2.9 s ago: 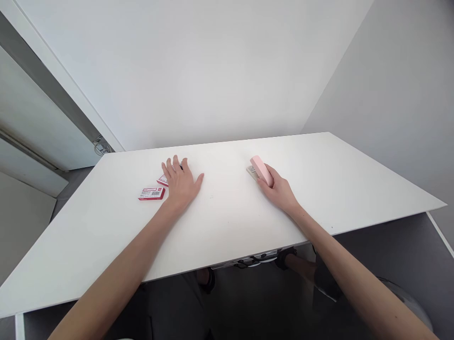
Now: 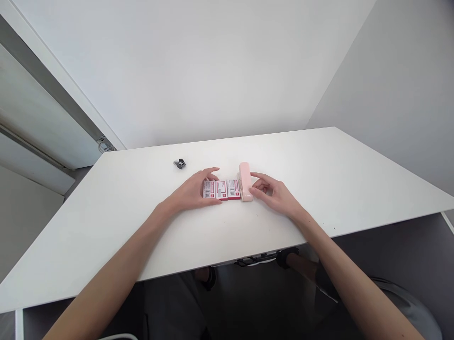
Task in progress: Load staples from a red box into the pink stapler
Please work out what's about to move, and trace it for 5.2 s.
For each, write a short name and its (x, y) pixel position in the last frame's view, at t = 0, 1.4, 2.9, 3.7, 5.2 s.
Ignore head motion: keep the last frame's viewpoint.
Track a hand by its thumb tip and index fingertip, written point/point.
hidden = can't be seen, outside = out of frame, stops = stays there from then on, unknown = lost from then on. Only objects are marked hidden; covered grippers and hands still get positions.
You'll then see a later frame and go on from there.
red and white staple box: (209, 190) (235, 184) (318, 172) stops
red and white staple box: (221, 190) (235, 195) (310, 175) stops
red and white staple box: (233, 189) (234, 198) (305, 177) stops
black binder clips: (180, 163) (180, 163) (233, 171) (233, 172) hidden
left hand: (221, 202)/(219, 170) (238, 189)/(234, 163) (224, 182)/(234, 164) (214, 181)/(222, 164) (207, 172)/(204, 164)
right hand: (251, 189)/(248, 176) (251, 187)/(248, 176) (250, 186)/(248, 178) (252, 185)/(250, 177) (218, 206)/(214, 195)

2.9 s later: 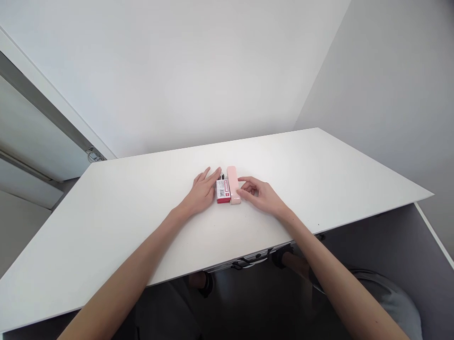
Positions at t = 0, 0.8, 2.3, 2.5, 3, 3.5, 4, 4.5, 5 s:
pink stapler: (233, 184) (233, 184) (236, 182) (238, 182) (258, 176) (300, 162) (308, 167) stops
black binder clips: (222, 177) (221, 178) hidden hidden (243, 175) (264, 170) (286, 165) stops
left hand: (214, 188)/(223, 169) (204, 187)/(211, 170) (197, 179)/(194, 171) (198, 179)/(196, 172) (198, 179)/(196, 173) (198, 180)/(196, 173) (198, 179)/(197, 172) (199, 179)/(199, 173) (201, 181)/(205, 178)
right hand: (238, 190)/(236, 182) (239, 189)/(238, 181) (209, 212)/(206, 200) (211, 211)/(209, 199) (239, 194)/(229, 186) (281, 182)/(274, 179) (282, 204)/(271, 191) (296, 196)/(290, 189) (288, 203)/(278, 196)

